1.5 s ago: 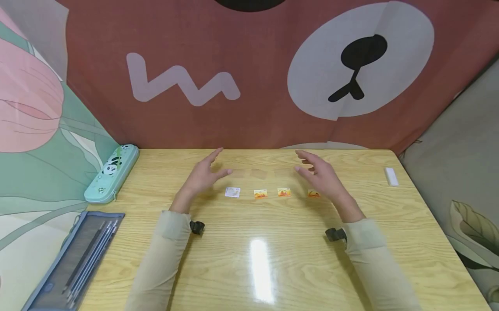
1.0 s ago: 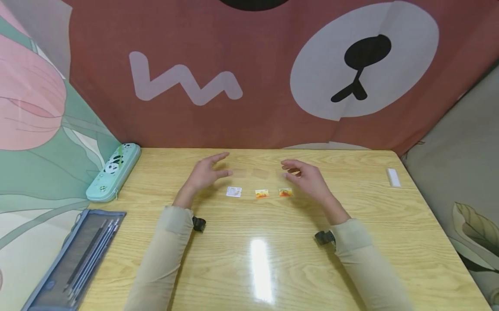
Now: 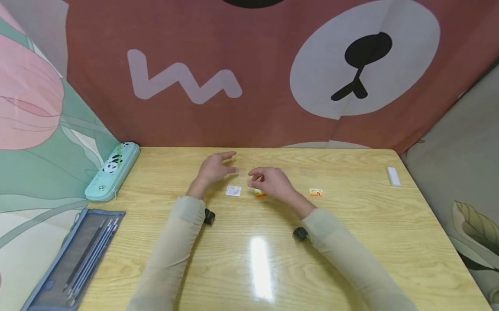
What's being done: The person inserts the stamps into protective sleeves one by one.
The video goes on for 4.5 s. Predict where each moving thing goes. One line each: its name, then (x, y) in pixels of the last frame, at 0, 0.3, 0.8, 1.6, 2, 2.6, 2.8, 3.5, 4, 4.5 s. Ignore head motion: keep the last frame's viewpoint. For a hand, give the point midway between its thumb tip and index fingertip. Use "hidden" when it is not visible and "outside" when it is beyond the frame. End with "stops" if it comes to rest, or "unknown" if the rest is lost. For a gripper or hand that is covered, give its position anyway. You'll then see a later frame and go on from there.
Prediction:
white postage stamp: (234, 191) (234, 191) (232, 191) (232, 192) (251, 176) (281, 166) (286, 164) (289, 163) (288, 165) (285, 168)
clear plastic stamp sleeve: (240, 173) (240, 173) (240, 173) (235, 171) (244, 167) (253, 163) (255, 161) (258, 165) (260, 166) (259, 170)
left hand: (239, 160) (239, 165) (234, 170) (232, 174) (241, 170) (254, 167) (256, 165) (260, 166) (262, 167) (264, 169)
right hand: (250, 180) (241, 187) (236, 192) (237, 193) (256, 178) (284, 163) (291, 162) (295, 161) (294, 165) (291, 165)

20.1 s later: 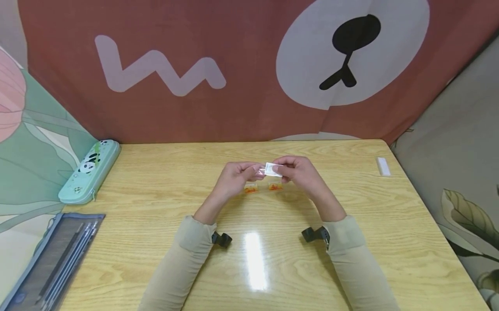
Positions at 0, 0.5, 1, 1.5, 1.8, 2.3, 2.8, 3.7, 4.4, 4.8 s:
white postage stamp: (274, 169) (273, 171) (274, 166) (276, 158) (278, 159) (280, 157) (281, 155) (279, 153) stops
clear plastic stamp sleeve: (259, 170) (257, 170) (258, 167) (256, 161) (256, 160) (255, 162) (255, 160) stops
left hand: (264, 167) (264, 168) (263, 167) (258, 159) stops
right hand: (275, 167) (275, 169) (275, 161) (282, 157) (283, 155) stops

